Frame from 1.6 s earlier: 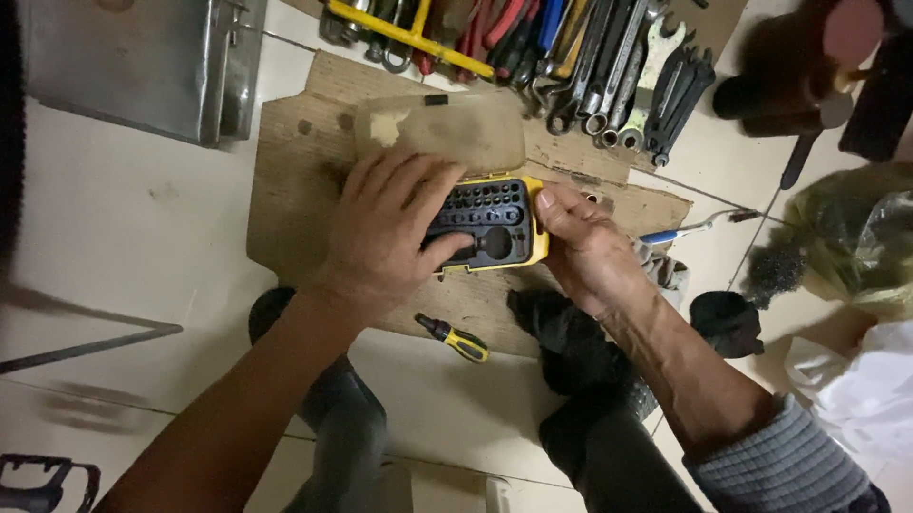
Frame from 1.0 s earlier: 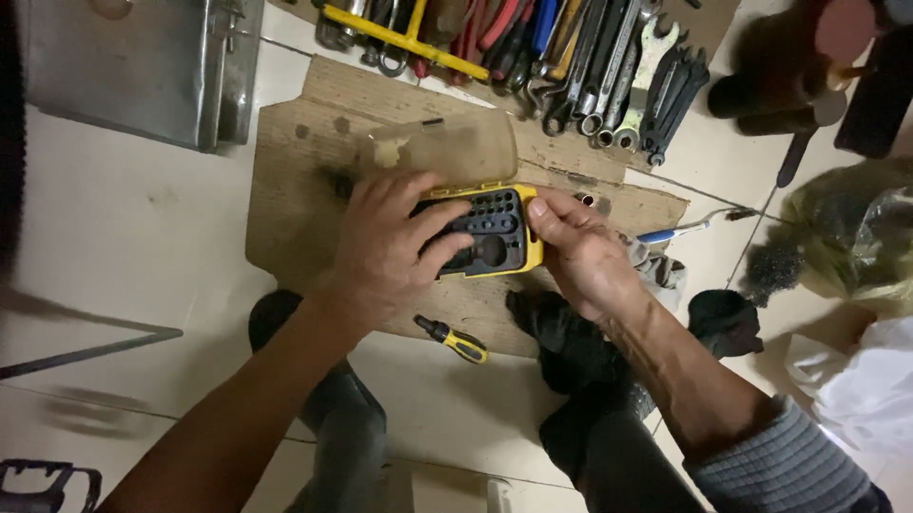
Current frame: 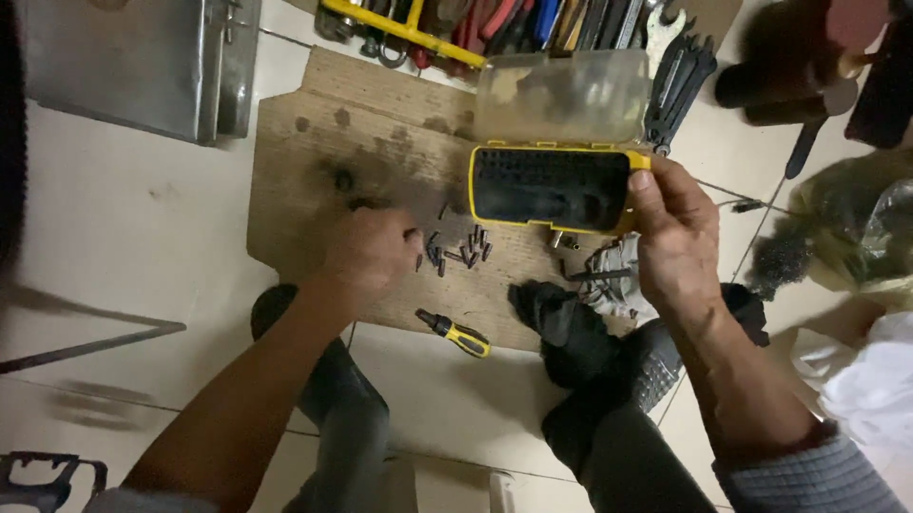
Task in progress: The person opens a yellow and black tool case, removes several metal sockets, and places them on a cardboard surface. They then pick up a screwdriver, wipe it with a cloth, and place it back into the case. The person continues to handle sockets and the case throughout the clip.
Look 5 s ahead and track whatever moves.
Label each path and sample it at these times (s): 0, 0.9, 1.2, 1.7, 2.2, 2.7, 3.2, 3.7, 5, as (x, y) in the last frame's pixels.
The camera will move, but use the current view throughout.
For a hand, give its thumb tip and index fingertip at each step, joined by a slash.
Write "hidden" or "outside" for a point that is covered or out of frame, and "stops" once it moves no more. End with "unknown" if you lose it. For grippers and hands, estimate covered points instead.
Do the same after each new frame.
yellow and black bit case with clear lid: (556, 188) (517, 235) (525, 236) (518, 215) (517, 221) (504, 216) (490, 228) (492, 208) (508, 218)
left hand: (421, 236)/(406, 250) (518, 214)/(498, 211) (521, 213)/(501, 221) (441, 217)/(423, 227) (451, 177)/(451, 191) (432, 177)/(448, 175) (446, 175)/(450, 176) (454, 190)/(454, 147) (502, 252)/(475, 185)
right hand: (635, 165)/(623, 150) (548, 211)/(543, 188) (550, 216)/(549, 199) (594, 193)/(579, 183) (601, 189)/(579, 184) (575, 205)/(597, 171) (525, 246)/(528, 248) (524, 241)/(533, 237) (521, 250)/(568, 191)

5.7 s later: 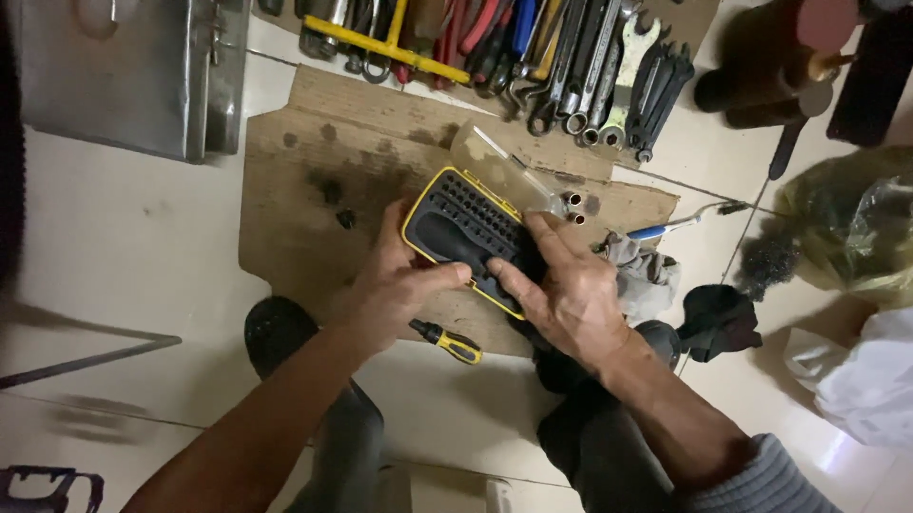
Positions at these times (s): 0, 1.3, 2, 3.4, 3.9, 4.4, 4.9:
yellow and black bit case with clear lid: (474, 239) (475, 281) (467, 263) (463, 250) (463, 251) (460, 256) (442, 235)
left hand: (465, 278)/(426, 208) (446, 287)/(444, 242) (452, 242)/(440, 213) (458, 284)/(443, 224) (463, 304)/(449, 241) (453, 309)/(444, 242) (444, 282)/(421, 230)
right hand: (496, 266)/(522, 218) (565, 226)/(569, 210) (562, 209)/(570, 187) (465, 315)/(496, 252) (475, 310)/(497, 254) (466, 318)/(490, 269) (468, 299)/(482, 241)

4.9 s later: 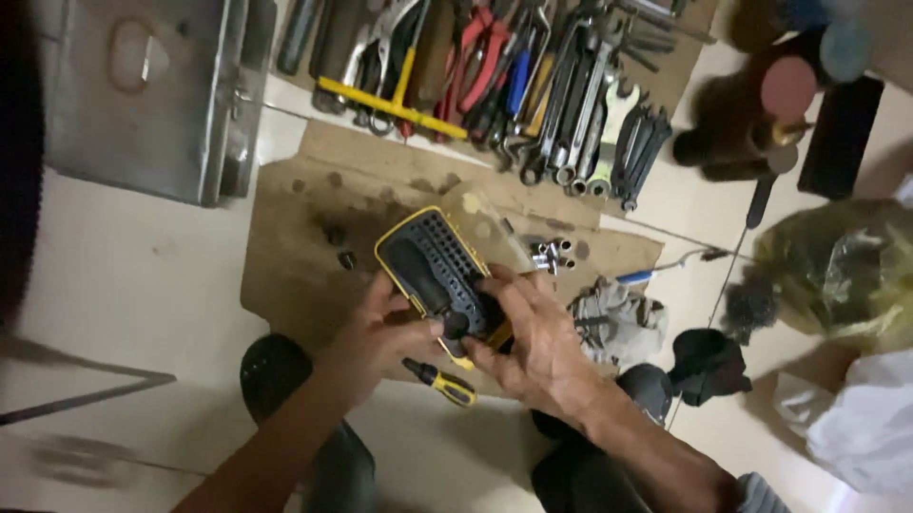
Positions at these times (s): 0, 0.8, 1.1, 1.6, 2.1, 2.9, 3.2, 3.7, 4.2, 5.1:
yellow and black bit case with clear lid: (439, 279) (409, 247) (408, 240) (398, 260) (398, 251) (385, 260) (393, 263) (391, 254) (396, 237) (426, 242)
screwdriver with amber handle: (541, 103) (531, 90) (529, 87) (529, 97) (529, 106) (527, 93) (528, 125) (533, 198) (540, 314) (510, 352)
left hand: (441, 324)/(419, 273) (421, 292)/(390, 232) (415, 277)/(392, 228) (390, 290)/(396, 257) (391, 290)/(391, 245) (377, 295)/(379, 261) (384, 298)/(385, 260) (380, 287)/(388, 253) (391, 269)/(394, 235) (425, 292)/(434, 256)
right hand: (463, 342)/(477, 286) (527, 118)/(533, 105) (526, 125)/(524, 84) (574, 107)/(586, 108) (557, 62)/(575, 25) (533, 133)/(536, 55) (514, 135)/(544, 42) (534, 89)/(559, 36) (601, 336)/(579, 272) (518, 367)/(494, 323)

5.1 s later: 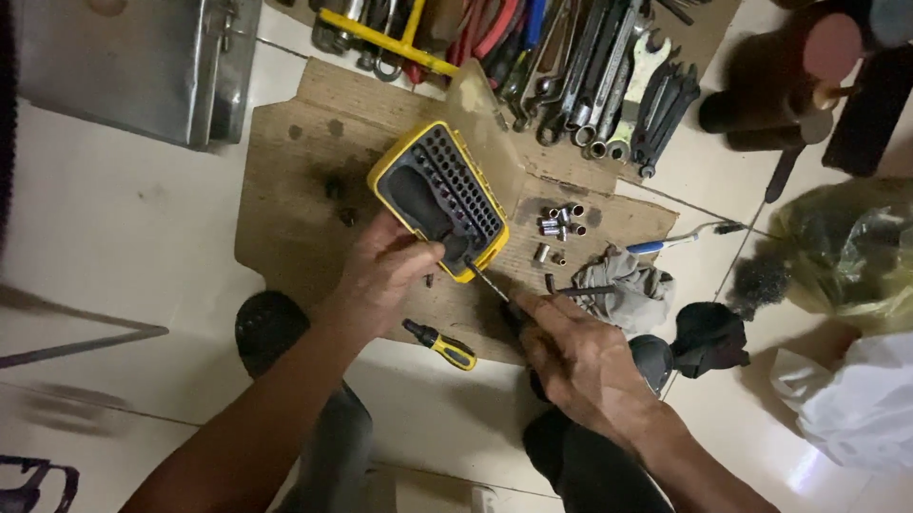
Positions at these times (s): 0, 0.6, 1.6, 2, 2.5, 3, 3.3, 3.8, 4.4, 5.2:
yellow and black bit case with clear lid: (438, 200) (451, 200) (450, 197) (455, 200) (454, 184) (427, 179) (429, 183) (435, 189) stops
screwdriver with amber handle: (531, 316) (522, 302) (523, 297) (519, 300) (518, 293) (514, 289) (513, 293) stops
left hand: (435, 252)/(446, 215) (450, 246)/(460, 208) (453, 245)/(463, 206) (457, 248)/(461, 211) (446, 242)/(450, 211) (422, 229)/(427, 177) (425, 232)/(429, 188) (433, 236)/(437, 194) (438, 243)/(444, 207) (440, 242)/(435, 200)
right hand: (529, 334)/(507, 288) (554, 338)/(515, 288) (555, 336)/(520, 286) (544, 334)/(518, 287) (546, 325)/(517, 284) (549, 331)/(513, 281) (546, 335)/(509, 276) (547, 333)/(510, 275) (541, 351)/(507, 287) (533, 337)/(512, 291)

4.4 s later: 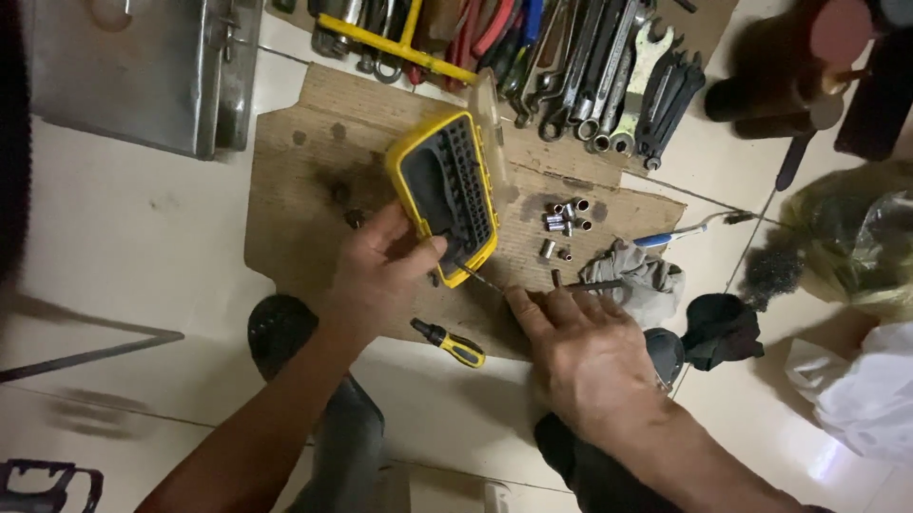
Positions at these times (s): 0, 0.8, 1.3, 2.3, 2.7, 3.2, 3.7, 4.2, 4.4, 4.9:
yellow and black bit case with clear lid: (444, 195) (440, 194) (432, 200) (518, 220) (516, 245) (505, 259) (516, 260) (513, 281) (531, 277) (488, 249)
screwdriver with amber handle: (514, 299) (514, 294) (514, 310) (637, 223) (611, 239) (623, 251) (631, 243) (630, 242) (632, 251) (586, 276)
left hand: (441, 244)/(446, 207) (443, 242)/(437, 201) (423, 239)/(424, 195) (483, 227)/(487, 172) (482, 223)/(479, 185) (477, 225)/(481, 207) (490, 236)/(506, 230) (503, 317)/(535, 251) (514, 355)/(517, 210) (458, 263)/(518, 206)
right hand: (547, 348)/(512, 285) (539, 334)/(517, 289) (529, 332)/(496, 287) (558, 226)/(622, 162) (534, 266)/(555, 201) (573, 228)/(565, 217) (579, 224)/(575, 200) (583, 236)/(574, 200) (592, 254)/(579, 192) (565, 227)/(548, 245)

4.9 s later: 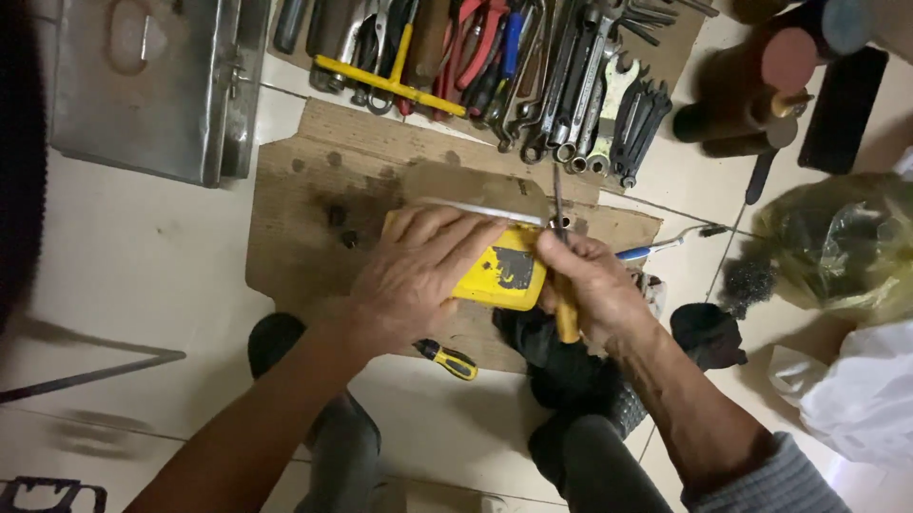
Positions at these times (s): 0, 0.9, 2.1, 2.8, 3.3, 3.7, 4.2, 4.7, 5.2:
yellow and black bit case with clear lid: (474, 262) (456, 238) (438, 295) (462, 233) (473, 286) (448, 288) (442, 254) (456, 245) (459, 249)
screwdriver with amber handle: (565, 285) (528, 261) (528, 313) (547, 274) (560, 286) (541, 290) (522, 295) (530, 289) (517, 278)
left hand: (447, 276)/(498, 222) (358, 205)/(348, 193) (362, 227)/(368, 272) (372, 232)/(369, 240) (346, 222)/(375, 243) (384, 291)/(399, 297) (387, 267)/(408, 226) (408, 266)/(410, 211) (406, 231)/(413, 207)
right hand: (543, 241)/(529, 257) (465, 261)/(473, 247) (485, 318)/(498, 325) (508, 235)/(517, 218) (516, 275)/(525, 268) (476, 342)/(470, 334) (539, 331)/(521, 302) (520, 294)/(517, 273) (504, 277)/(514, 281)

